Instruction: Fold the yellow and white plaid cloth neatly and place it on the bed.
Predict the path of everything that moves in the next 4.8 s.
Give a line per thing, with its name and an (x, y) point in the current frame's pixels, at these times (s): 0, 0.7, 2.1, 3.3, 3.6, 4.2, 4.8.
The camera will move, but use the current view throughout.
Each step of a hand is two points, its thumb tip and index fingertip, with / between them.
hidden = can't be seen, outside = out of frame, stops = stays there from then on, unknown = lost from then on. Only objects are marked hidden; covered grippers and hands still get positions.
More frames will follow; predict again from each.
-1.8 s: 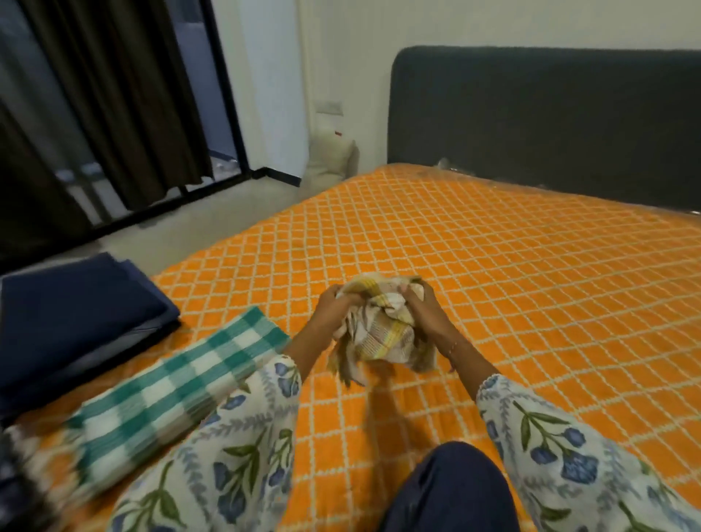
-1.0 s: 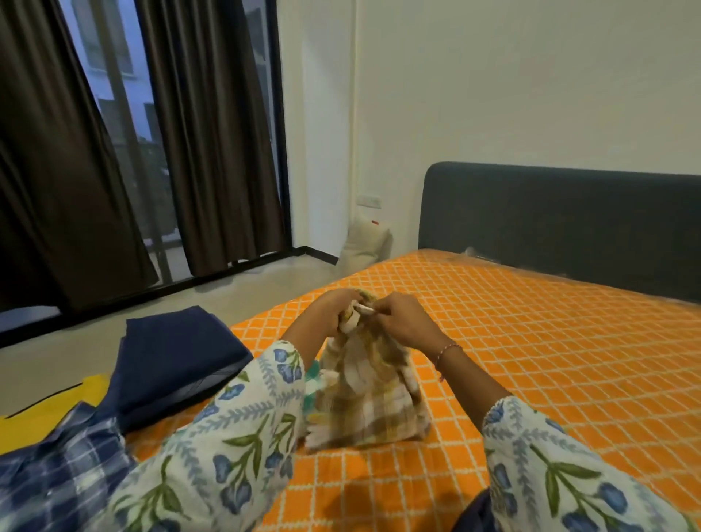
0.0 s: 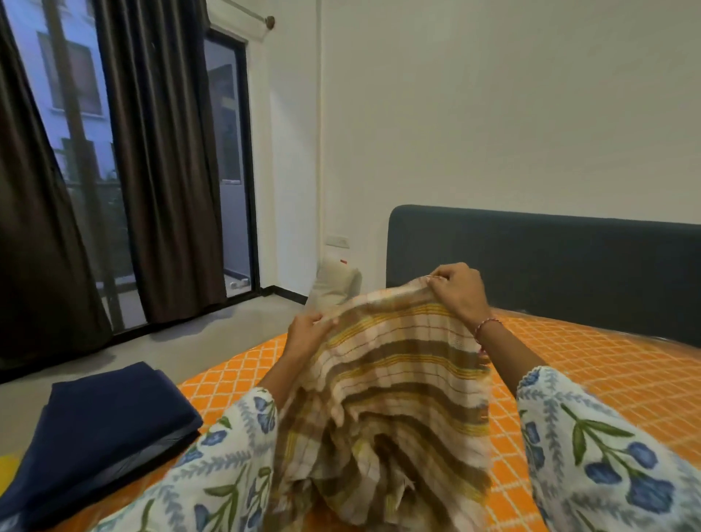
yellow and white plaid cloth: (389, 400) (371, 403) (386, 376) (383, 393) (391, 384) (368, 373) (391, 406)
left hand: (337, 320)/(328, 335) (373, 286)/(377, 294) (283, 289)/(289, 286) (324, 293)/(329, 301) (300, 295)/(303, 301) (373, 249)/(381, 258) (320, 332)/(324, 338)
right hand: (429, 276)/(423, 280) (363, 291)/(355, 275) (441, 249)/(445, 273) (404, 261)/(409, 279) (458, 251)/(454, 264) (366, 254)/(367, 244) (436, 282)/(438, 297)

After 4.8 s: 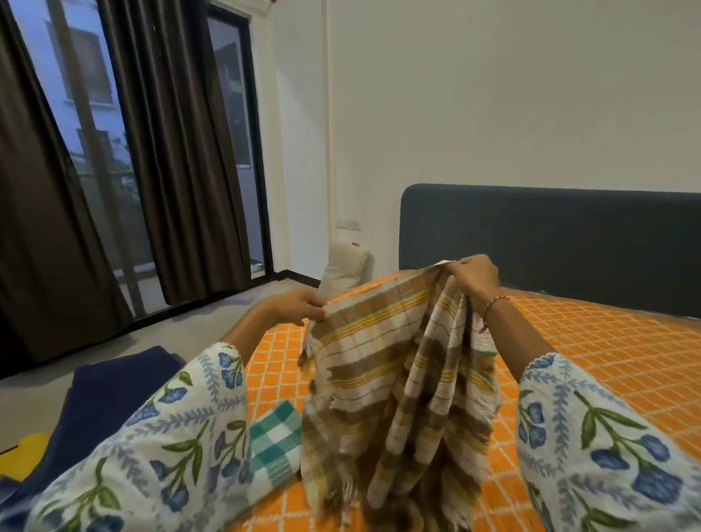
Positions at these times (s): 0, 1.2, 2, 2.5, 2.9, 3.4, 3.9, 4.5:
yellow and white plaid cloth: (400, 389) (390, 429) (379, 431) (354, 419) (333, 419) (313, 416) (317, 416) (312, 425)
left hand: (326, 316)/(330, 322) (364, 330)/(373, 332) (351, 333)/(355, 336) (306, 310)/(315, 313) (285, 301)/(296, 306) (253, 318)/(267, 322) (263, 290)/(273, 295) (251, 321)/(266, 327)
right hand: (447, 262)/(449, 278) (380, 331)/(373, 329) (368, 357)/(354, 339) (391, 377)/(393, 388) (361, 385)/(356, 391) (335, 371)/(337, 376) (328, 394)/(328, 400) (315, 379)/(309, 343)

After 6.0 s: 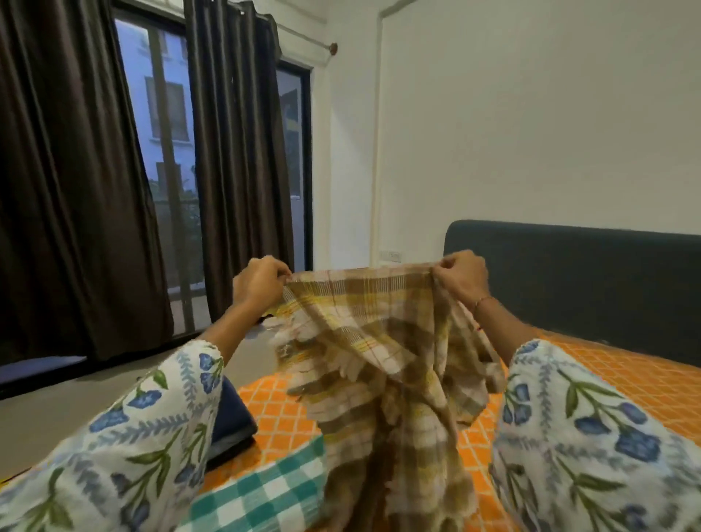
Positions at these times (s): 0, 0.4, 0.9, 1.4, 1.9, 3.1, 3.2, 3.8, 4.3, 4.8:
yellow and white plaid cloth: (389, 373) (401, 318) (416, 363) (396, 392) (380, 395) (388, 321) (392, 315) (414, 398) (431, 470) (402, 480)
left hand: (284, 270)/(290, 273) (302, 196)/(305, 196) (406, 247)/(408, 251) (369, 261)/(372, 257) (327, 268)/(327, 265) (290, 236)/(298, 241) (293, 226)/(303, 230) (356, 268)/(355, 277) (418, 337)/(419, 339) (421, 334)/(420, 346)
right hand: (436, 265)/(433, 275) (473, 198)/(468, 193) (415, 225)/(414, 233) (416, 327)/(414, 334) (459, 378)/(459, 387) (517, 208)/(515, 216) (509, 197)/(502, 209) (509, 299)/(515, 289) (462, 343)/(461, 358) (425, 340)/(414, 347)

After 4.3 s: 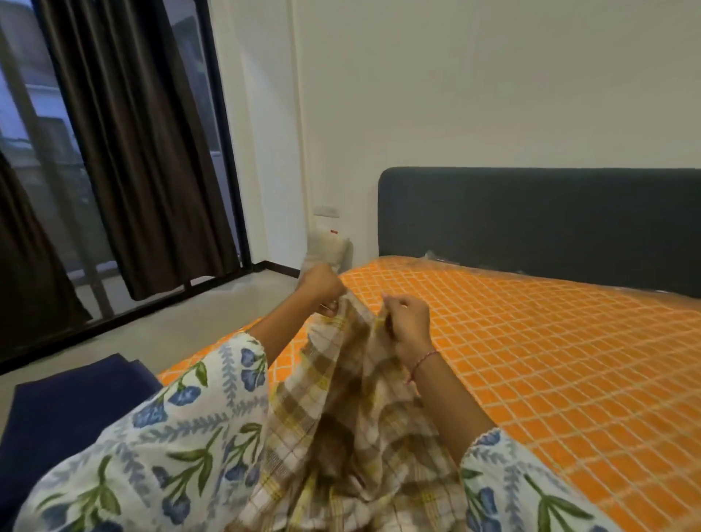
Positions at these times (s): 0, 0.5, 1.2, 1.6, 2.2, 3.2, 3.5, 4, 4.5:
yellow and white plaid cloth: (356, 428) (325, 446) (332, 426) (311, 372) (330, 282) (350, 253) (363, 286) (378, 426) (378, 397)
left hand: (337, 294)/(337, 297) (338, 291)/(336, 304) (312, 283)/(325, 279) (226, 240)/(236, 242) (235, 203)/(237, 204) (277, 191)/(284, 189) (286, 300)/(296, 300) (297, 495)/(296, 500) (326, 351)/(321, 352)
right hand: (382, 294)/(382, 310) (342, 296)/(331, 306) (354, 342)/(349, 332) (407, 290)/(401, 291) (417, 176)/(410, 179) (416, 170)/(406, 162) (432, 267)/(427, 256) (468, 468)/(476, 482) (429, 348)/(429, 353)

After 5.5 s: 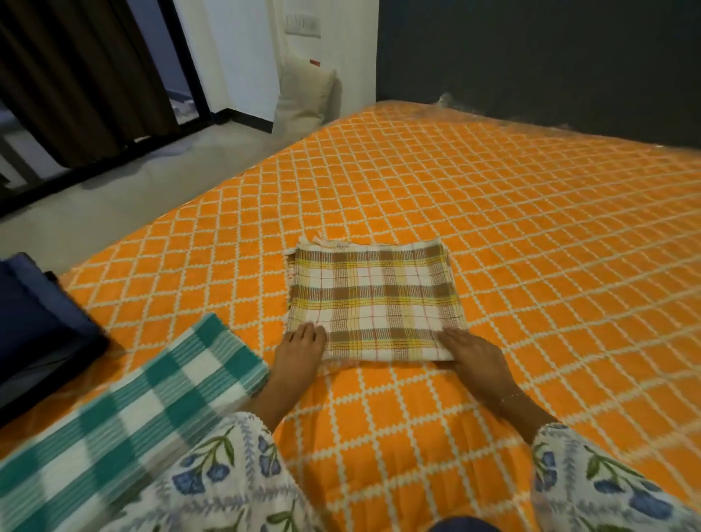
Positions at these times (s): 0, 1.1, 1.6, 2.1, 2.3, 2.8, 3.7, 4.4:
yellow and white plaid cloth: (372, 304) (409, 338) (402, 341) (174, 375) (118, 424) (111, 432) outside hidden
left hand: (305, 374)/(313, 340) (352, 312)/(314, 295) (335, 324)/(307, 316) (35, 428)/(36, 416) outside outside unknown
right hand: (441, 366)/(440, 342) (453, 356)/(468, 350) (477, 330)/(482, 341) (268, 294)/(274, 278) (210, 327)/(216, 310) (218, 339)/(228, 314) unknown

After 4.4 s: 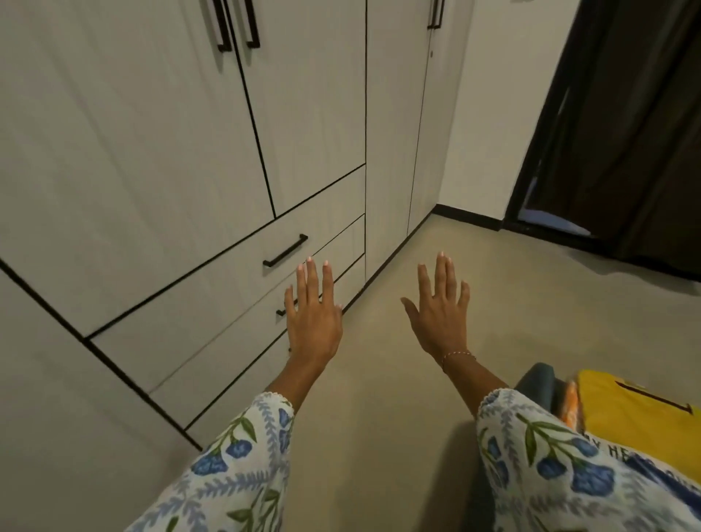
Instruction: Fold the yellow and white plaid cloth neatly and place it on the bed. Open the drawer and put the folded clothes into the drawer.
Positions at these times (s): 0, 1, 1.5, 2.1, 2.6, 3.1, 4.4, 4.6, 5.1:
white drawer with black handle: (268, 269) (268, 269) (281, 263) (275, 262) (285, 262) (307, 297) (448, 314) stops
folded blue plaid shirt: (668, 480) (668, 480) (668, 480) (668, 480) (668, 480) (668, 480) outside outside outside
left hand: (337, 306)/(319, 263) (287, 292)/(270, 254) (285, 296)/(269, 261) (294, 293)/(280, 253) (306, 319)/(282, 280) (366, 375)/(362, 332) outside/(607, 527) outside outside/(593, 527)
right hand: (406, 298)/(425, 265) (290, 245)/(302, 232) (279, 250)/(293, 229) (296, 260)/(316, 237) (301, 274)/(330, 252) (371, 318)/(394, 294) outside outside outside

